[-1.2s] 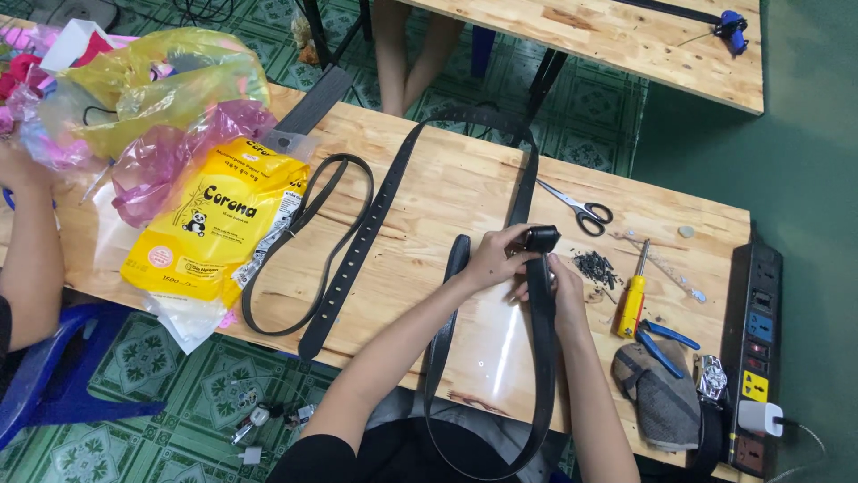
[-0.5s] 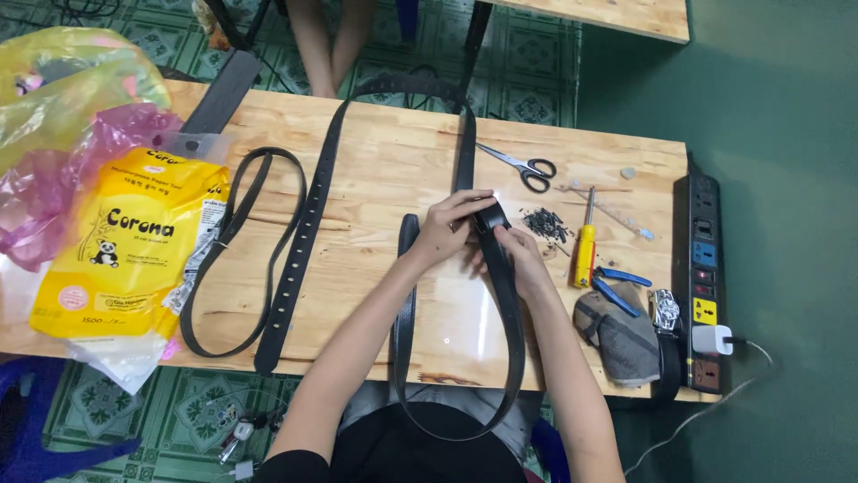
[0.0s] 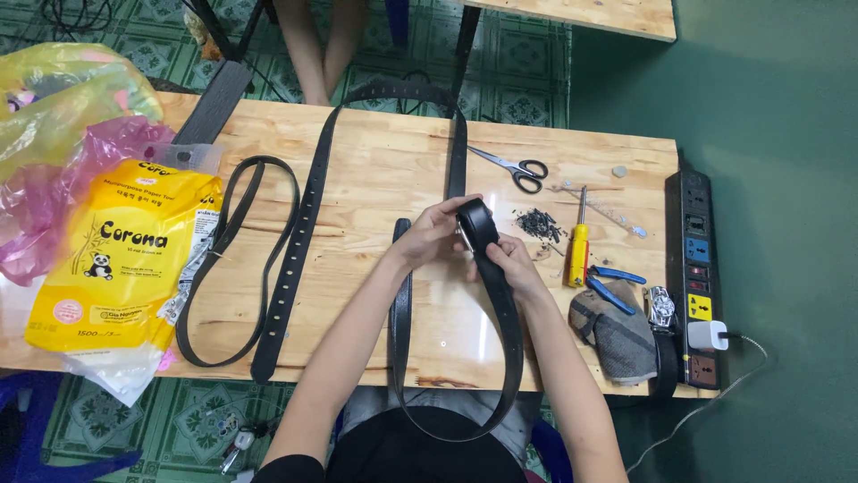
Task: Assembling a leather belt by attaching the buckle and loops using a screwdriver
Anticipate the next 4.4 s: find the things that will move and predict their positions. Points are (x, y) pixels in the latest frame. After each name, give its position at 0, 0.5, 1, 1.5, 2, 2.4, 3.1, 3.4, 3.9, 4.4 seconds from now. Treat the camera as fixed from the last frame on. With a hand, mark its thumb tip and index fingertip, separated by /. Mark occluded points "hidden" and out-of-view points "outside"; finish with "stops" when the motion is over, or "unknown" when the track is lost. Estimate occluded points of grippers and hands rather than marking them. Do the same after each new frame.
left hand: (460, 223)/(476, 202) (454, 208)/(468, 197) (471, 223)/(478, 194) (465, 217)/(472, 188) (473, 244)/(496, 225) (463, 252)/(485, 236) (468, 221)/(472, 204) (467, 217)/(470, 203) (469, 234)/(479, 213) (478, 240)/(487, 215)
right hand: (476, 245)/(471, 245) (480, 238)/(471, 246) (485, 233)/(473, 250) (479, 233)/(468, 253) (500, 225)/(456, 256) (480, 239)/(456, 267) (496, 230)/(475, 238) (491, 228)/(470, 241) (481, 242)/(470, 263) (490, 240)/(475, 249)

